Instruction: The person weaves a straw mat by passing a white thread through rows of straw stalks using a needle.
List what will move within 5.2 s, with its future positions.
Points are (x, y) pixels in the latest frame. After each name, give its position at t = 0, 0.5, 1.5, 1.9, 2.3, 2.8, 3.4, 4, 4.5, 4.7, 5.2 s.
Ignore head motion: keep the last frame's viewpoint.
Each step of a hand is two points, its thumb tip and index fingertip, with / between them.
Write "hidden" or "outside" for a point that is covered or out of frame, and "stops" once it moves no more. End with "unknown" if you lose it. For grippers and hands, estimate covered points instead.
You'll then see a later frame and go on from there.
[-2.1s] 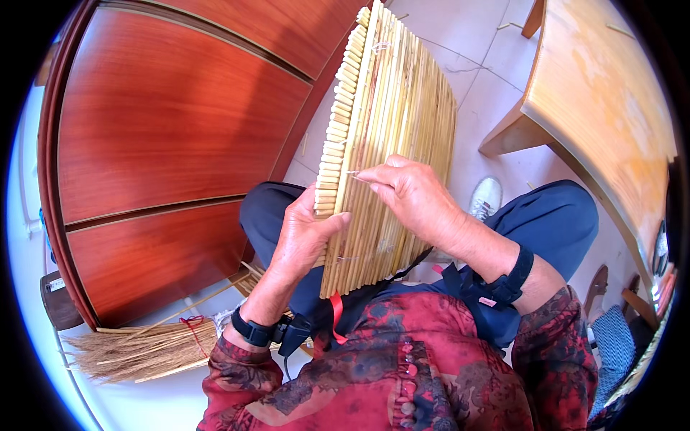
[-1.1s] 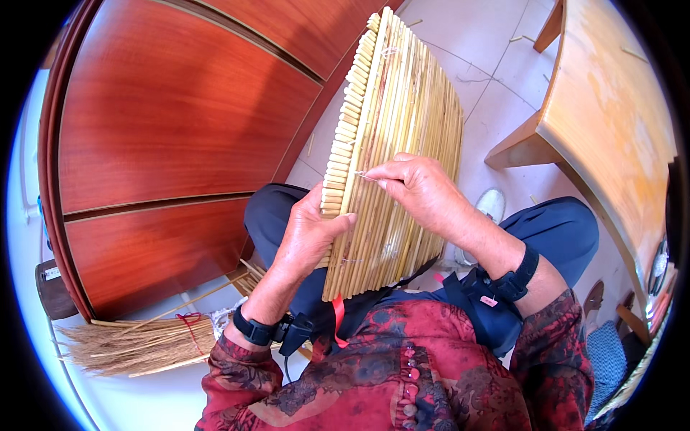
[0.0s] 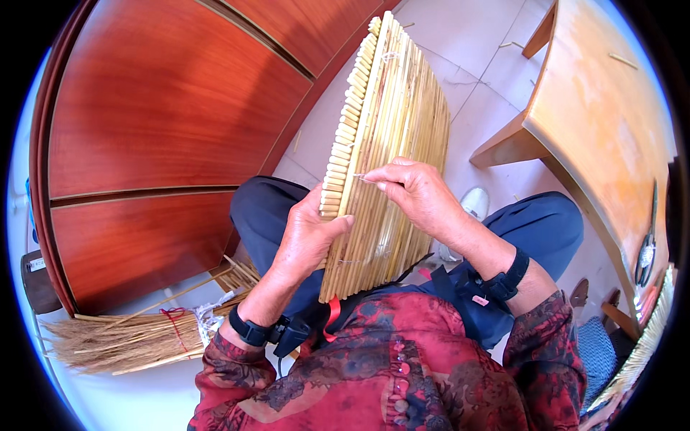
woven straw mat: (388, 149) (387, 147) (386, 150) (411, 149) (438, 146) (453, 151) (459, 155) (465, 155) (466, 156) (467, 156) (463, 149)
metal sewing needle: (361, 176) (356, 176) (357, 176) (389, 191) (419, 203) (438, 210) (439, 211) (434, 211) (436, 213) (438, 214) (431, 210)
left hand: (356, 218)/(351, 183) (347, 217)/(343, 184) (347, 219)/(345, 184) (375, 235)/(371, 193) (391, 244)/(394, 195) (403, 249)/(409, 199) stops
right hand: (380, 187)/(368, 181) (373, 185)/(364, 180) (373, 185)/(363, 181) (408, 202)/(401, 193) (432, 215)/(425, 201) (458, 227)/(449, 215) (461, 230)/(449, 216) (450, 223)/(439, 209) (454, 227)/(439, 212) (457, 226)/(441, 212) (446, 218)/(443, 207)

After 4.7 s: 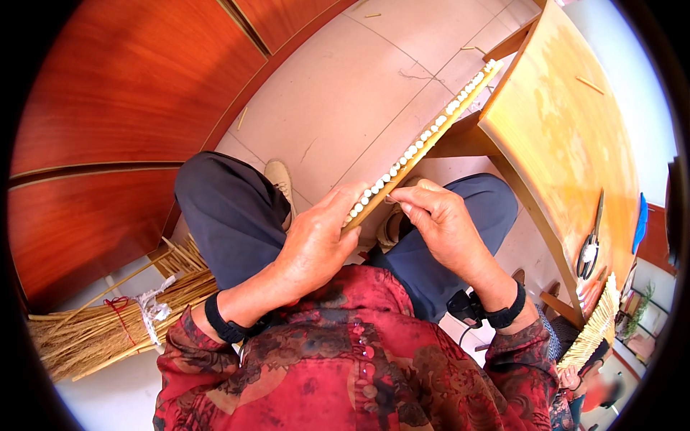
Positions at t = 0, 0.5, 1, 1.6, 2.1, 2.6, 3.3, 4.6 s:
woven straw mat: (423, 147) (420, 140) (412, 143) (412, 141) (424, 139) (421, 137) hidden (428, 130)
metal sewing needle: (389, 197) (383, 193) (375, 189) (376, 190) (393, 198) (387, 193) stops
left hand: (354, 229)/(367, 183) (353, 224)/(362, 178) (343, 220)/(351, 178) (346, 222)/(356, 180) (353, 220)/(360, 177) (348, 211)/(356, 176) unknown
right hand: (407, 210)/(392, 196) (397, 201)/(394, 191) (387, 194)/(385, 192) (380, 195)/(383, 190) (409, 211)/(411, 206) (405, 207)/(401, 200) (398, 202)/(397, 199) (391, 191)/(397, 192)

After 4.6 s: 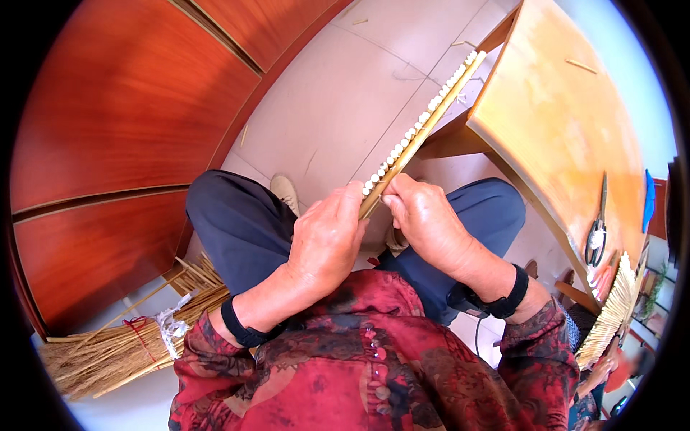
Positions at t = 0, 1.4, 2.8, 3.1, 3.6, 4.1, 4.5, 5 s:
woven straw mat: (418, 135) (370, 153) (306, 263) (297, 266) (247, 265) (280, 280) (252, 289) (245, 266)
metal sewing needle: (382, 197) hidden (314, 252) (318, 229) hidden hidden hidden hidden
white thread: hidden (383, 218) hidden hidden hidden hidden hidden (274, 313)
left hand: (357, 222)/(360, 186) (344, 224)/(350, 201) (286, 342)/(294, 343) (274, 333)/(278, 331) (247, 323)/(251, 316) (237, 319)/(243, 317) (237, 313)/(246, 308) (237, 293)/(237, 287)
right hand: (388, 199)/(394, 199) (371, 195)/(358, 195) (443, 289)/(438, 246) (422, 290)/(422, 254) (388, 356)/(376, 339) (280, 292)/(280, 279) (262, 293)/(258, 281) (263, 262)/(268, 262)

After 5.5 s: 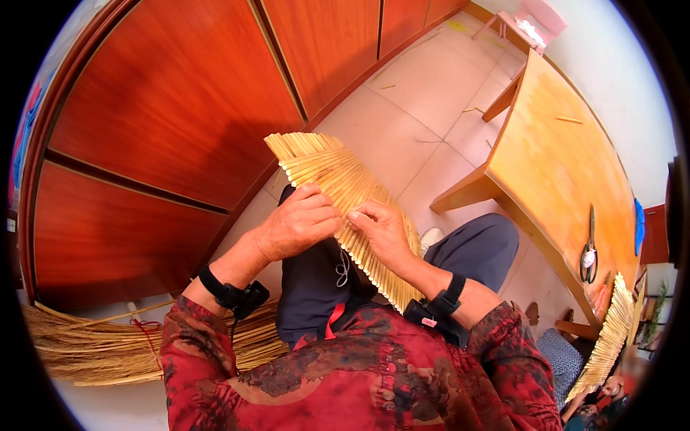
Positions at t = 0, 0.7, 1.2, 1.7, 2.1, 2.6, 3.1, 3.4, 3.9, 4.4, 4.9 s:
woven straw mat: (350, 194) (362, 206) (358, 211) (354, 193) (354, 199) (366, 198) (359, 216) (359, 220) (360, 216) (367, 210) (366, 211)
metal sewing needle: hidden (392, 162) (367, 189) (348, 209) (344, 193) (338, 170) (344, 168) (342, 176) (400, 188) hidden hidden
white thread: (343, 269) (369, 192) (387, 187) (351, 214) (355, 211) (359, 207) (364, 203) (363, 212) (366, 201) (354, 244) (357, 251)
left hand: (332, 231)/(334, 225) (328, 227)/(335, 218) (323, 228)/(330, 219) (324, 225)/(333, 212) (320, 221)/(328, 213) (324, 222)/(331, 216) (316, 216)/(329, 205) (311, 192)/(320, 186) (297, 213)/(307, 205) (295, 226)/(304, 217) (295, 250)/(285, 220)
right hand: (349, 216)/(350, 223) (405, 142)/(396, 156) (406, 128)/(402, 130) (345, 204)/(346, 217) (357, 187)/(350, 200) (338, 173)/(336, 188) (347, 169)/(344, 186) (347, 177)/(340, 194) (403, 189)/(400, 197) (395, 292)/(395, 290) (393, 295)/(394, 297)

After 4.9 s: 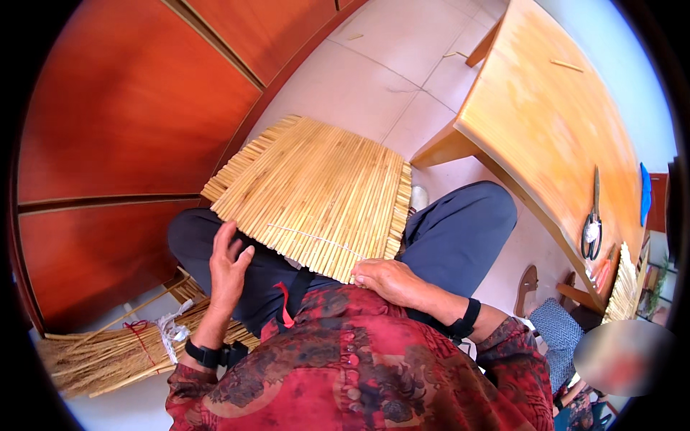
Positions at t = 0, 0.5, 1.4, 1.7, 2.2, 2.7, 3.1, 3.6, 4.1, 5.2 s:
woven straw mat: (318, 192) (310, 190) (302, 133) (299, 136) (304, 143) (293, 175) (289, 198) (284, 204) (285, 213) (295, 219)
white thread: (315, 238) (317, 238) (320, 236) (320, 236) (323, 231) (312, 232) (295, 228) (293, 237) (291, 237) (296, 245)
left hand: (252, 251)/(237, 222) (273, 215)/(276, 207) (279, 237)/(274, 212) (278, 236)/(273, 212) (277, 229)/(273, 209) (278, 226)/(271, 202) (279, 225)/(276, 202) (274, 260)/(271, 227) (248, 239)/(252, 229) (256, 239)/(256, 231)
right hand: (359, 281)/(362, 280) (359, 277)/(359, 277) (365, 255)/(365, 250) (365, 259)/(367, 253) (368, 258)/(369, 250) (344, 249)/(345, 241) (308, 248)/(309, 241) (313, 263)/(313, 256) (316, 269)/(317, 263) (317, 266)/(318, 264)

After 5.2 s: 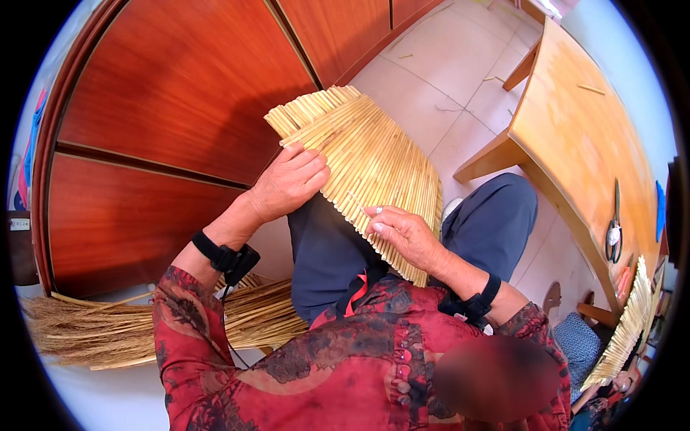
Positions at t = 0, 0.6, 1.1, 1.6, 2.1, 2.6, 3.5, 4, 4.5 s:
woven straw mat: (369, 170) (363, 173) (361, 166) (359, 160) (359, 158) (356, 158) (356, 160) (346, 169) (366, 178)
metal sewing needle: hidden hidden (383, 198) (365, 200) (352, 201) (350, 202) (350, 201) (359, 189) hidden
left hand: (314, 185)/(322, 173) (327, 181)/(335, 173) (330, 186)/(345, 181) (317, 198)/(336, 192) (318, 203)/(333, 197) (318, 202)/(334, 200) (318, 196)/(327, 187) (328, 179)/(331, 173) (372, 132)/(377, 122)
right hand: (376, 228)/(372, 231) (383, 215)/(377, 217) (388, 199)/(380, 208) (373, 202)/(366, 201) (360, 208)/(353, 200) (364, 209)/(352, 203) (372, 203)/(359, 202) (376, 189)/(364, 187) (414, 147)/(410, 142)

